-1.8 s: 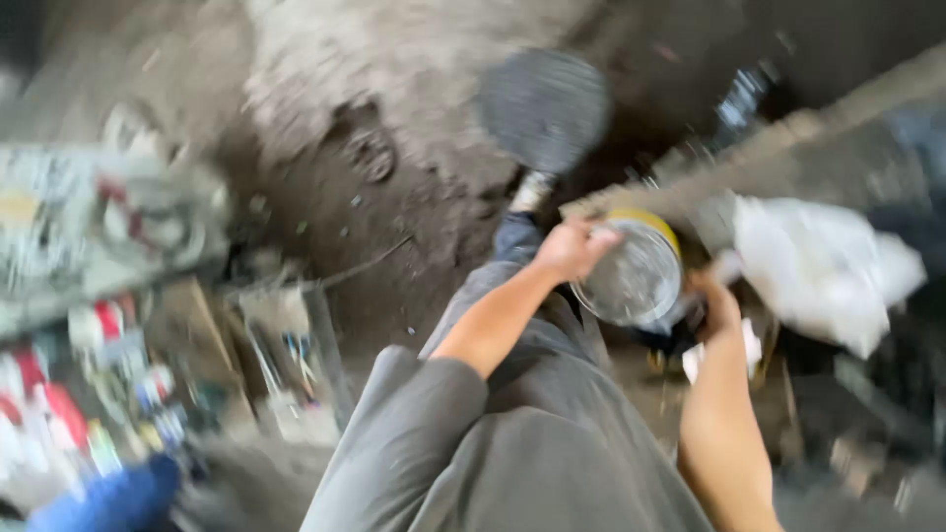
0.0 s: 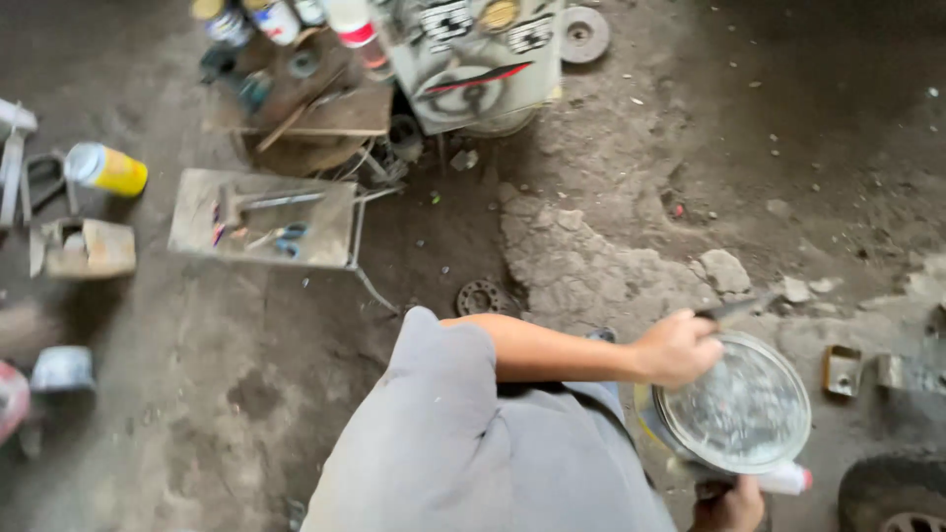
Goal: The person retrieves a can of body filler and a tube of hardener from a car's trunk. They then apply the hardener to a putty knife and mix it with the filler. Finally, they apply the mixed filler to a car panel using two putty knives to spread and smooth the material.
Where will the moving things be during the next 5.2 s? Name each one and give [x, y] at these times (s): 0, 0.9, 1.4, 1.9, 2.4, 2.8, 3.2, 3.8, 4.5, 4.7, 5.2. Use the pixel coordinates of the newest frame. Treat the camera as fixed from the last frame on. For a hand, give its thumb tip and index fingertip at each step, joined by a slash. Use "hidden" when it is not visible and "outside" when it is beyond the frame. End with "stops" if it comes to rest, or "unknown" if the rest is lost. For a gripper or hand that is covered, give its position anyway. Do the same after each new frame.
yellow and white filler can: [715, 411] [899, 8] outside outside outside outside outside outside outside outside outside
round metal can lid: [733, 402] outside outside outside outside outside outside outside outside outside outside
wide metal putty knife: [735, 309] outside outside outside outside outside outside outside outside outside outside
left hand: [713, 344]/[709, 339] outside outside outside outside outside outside outside outside outside outside

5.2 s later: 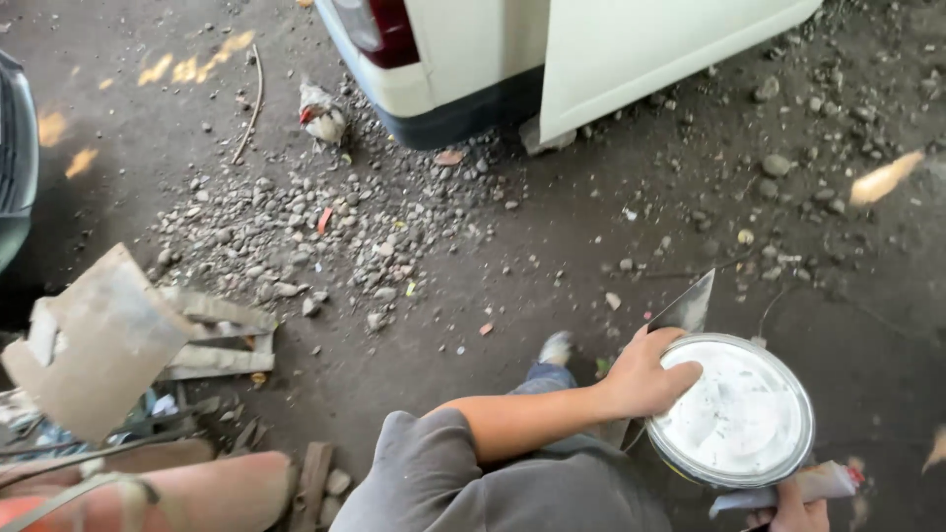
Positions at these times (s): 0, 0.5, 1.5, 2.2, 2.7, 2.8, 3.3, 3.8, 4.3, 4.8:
yellow and white filler can: [724, 415] [883, 227] outside outside outside outside outside outside outside outside
round metal can lid: [729, 409] [888, 218] outside outside outside outside outside outside outside hidden
white hardener tube with red tip: [820, 482] outside outside outside outside outside outside outside outside outside
wide metal putty knife: [686, 307] [907, 83] outside outside outside outside outside outside outside outside
wide metal putty knife: [743, 501] [889, 291] outside outside outside outside outside outside outside outside
left hand: [695, 370]/[692, 344] [908, 132]/[896, 120] outside outside outside outside outside outside outside outside
right hand: [780, 466]/[774, 470] [930, 271]/[923, 271] outside outside outside outside outside outside outside unknown

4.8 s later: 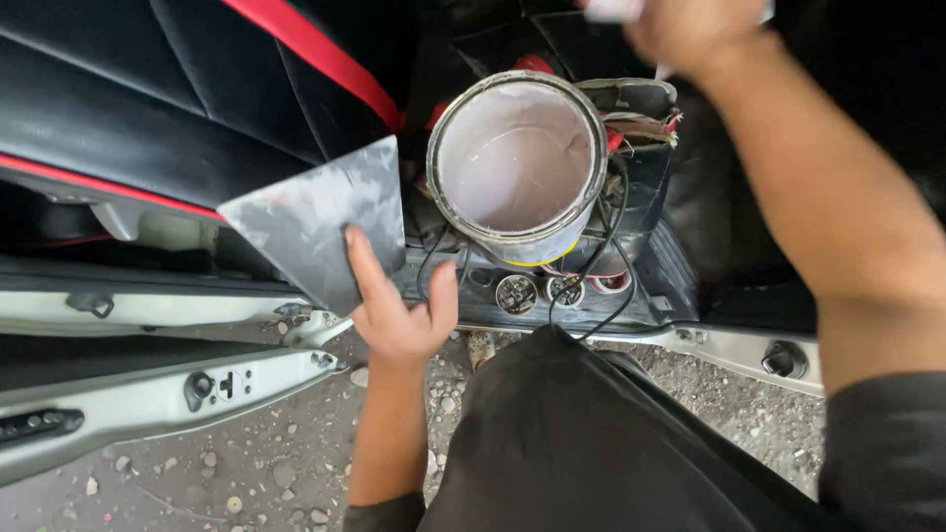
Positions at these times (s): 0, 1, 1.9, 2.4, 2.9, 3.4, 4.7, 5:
white hardener tube with red tip: [624, 82] [656, 135] [647, 169] stops
wide metal putty knife: [328, 222] [399, 265] [455, 297] [450, 329] [442, 371] [434, 408] [406, 239] [388, 172]
wide metal putty knife: [692, 155] [702, 159] [771, 213] [497, 376] [455, 392] [503, 368] [541, 117] [578, 59]
left hand: [443, 263]/[351, 234] [447, 297]/[411, 277] [470, 350]/[469, 331] [477, 375]/[479, 380] [477, 485]/[467, 463] [462, 459]/[447, 421] [386, 271]/[371, 230] [346, 191]/[355, 157]

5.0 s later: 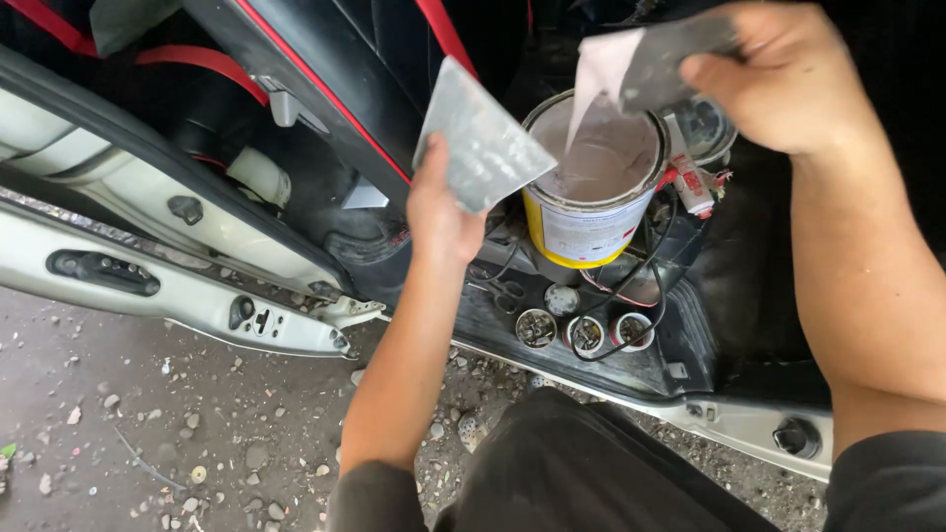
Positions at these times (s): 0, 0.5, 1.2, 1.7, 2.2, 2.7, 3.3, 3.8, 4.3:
yellow and white filler can: [591, 180] [591, 180] [591, 180] [591, 180] [591, 180] [598, 185] [452, 402] [441, 364] [468, 321]
wide metal putty knife: [479, 139] [562, 105] [544, 113] [508, 115] [488, 122] [516, 178] [390, 412] [400, 364] [438, 321]
wide metal putty knife: [662, 65] [620, 106] [619, 83] [630, 130] [727, 94] [721, 127] [531, 332] [488, 315] [504, 302]
left hand: [444, 141]/[455, 123] [516, 95]/[532, 85] [513, 140]/[513, 113] [466, 125]/[472, 107] [427, 116]/[448, 94] [469, 169]/[496, 151] [352, 408]/[377, 376] [378, 369]/[391, 354] [418, 327]/[427, 317]
right hand: [689, 72]/[673, 58] [661, 131]/[641, 107] [647, 157]/[597, 122] [651, 171]/[611, 125] [735, 90]/[718, 64] [742, 133]/[695, 106] [535, 349]/[506, 335] [494, 315]/[465, 319] [511, 281]/[490, 282]

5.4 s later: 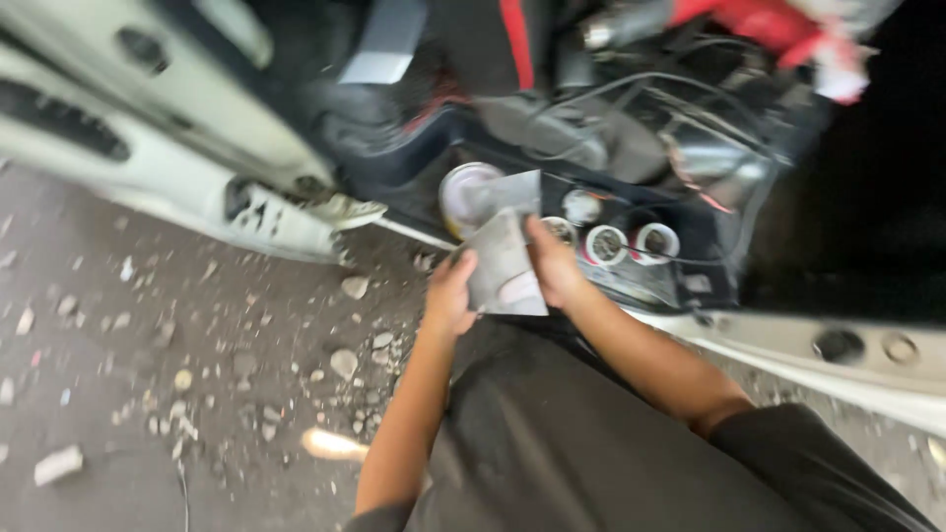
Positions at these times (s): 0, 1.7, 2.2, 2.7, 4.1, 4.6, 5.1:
white hardener tube with red tip: [840, 68] hidden hidden hidden [501, 290] [386, 445] [365, 469]
wide metal putty knife: [503, 266] [497, 244] [497, 256] [453, 344] [425, 399] [390, 461] [389, 464]
wide metal putty knife: [510, 194] [499, 190] [497, 206] [449, 292] [394, 359] [346, 418] [346, 421]
left hand: [469, 254]/[482, 242] [461, 232]/[474, 230] [464, 250]/[476, 243] [420, 338]/[432, 329] [396, 411]/[403, 394] [362, 477]/[371, 456] [360, 474]/[370, 456]

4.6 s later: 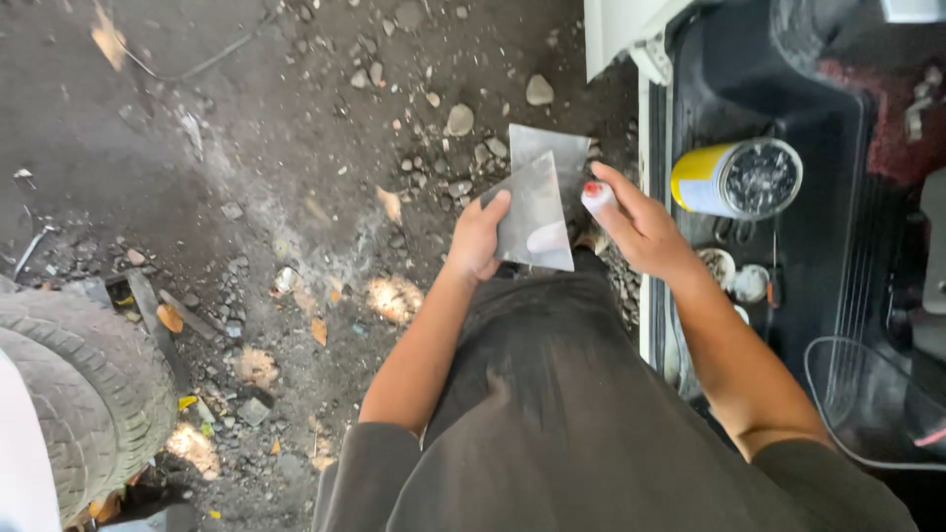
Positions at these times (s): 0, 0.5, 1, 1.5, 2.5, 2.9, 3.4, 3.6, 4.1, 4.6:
white hardener tube with red tip: [606, 210] [599, 203] [607, 207] [608, 205] [610, 224] [627, 224] [742, 181] [751, 171] [775, 191] [775, 191]
wide metal putty knife: [531, 216] [535, 218] [547, 208] [554, 206] [564, 218] [581, 217] [595, 200] [614, 194] [611, 226] [493, 414]
wide metal putty knife: [556, 151] [562, 154] [576, 143] [583, 139] [594, 153] [609, 151] [619, 133] [627, 122] [602, 149] [497, 344]
left hand: [505, 196]/[522, 195] [515, 194]/[530, 194] [527, 183]/[541, 187] [535, 177]/[550, 182] [556, 187]/[563, 195] [573, 185]/[579, 190] [574, 173]/[582, 170] [588, 173]/[601, 172] [571, 218]/[586, 205] [457, 424]/[462, 396]
right hand: [601, 212]/[598, 174] [597, 214]/[599, 187] [604, 211]/[608, 198] [609, 209]/[613, 199] [615, 229]/[619, 220] [625, 230]/[639, 224] [726, 173]/[728, 173] [740, 181]/[738, 170] [632, 131]/[591, 132] [525, 337]/[465, 326]

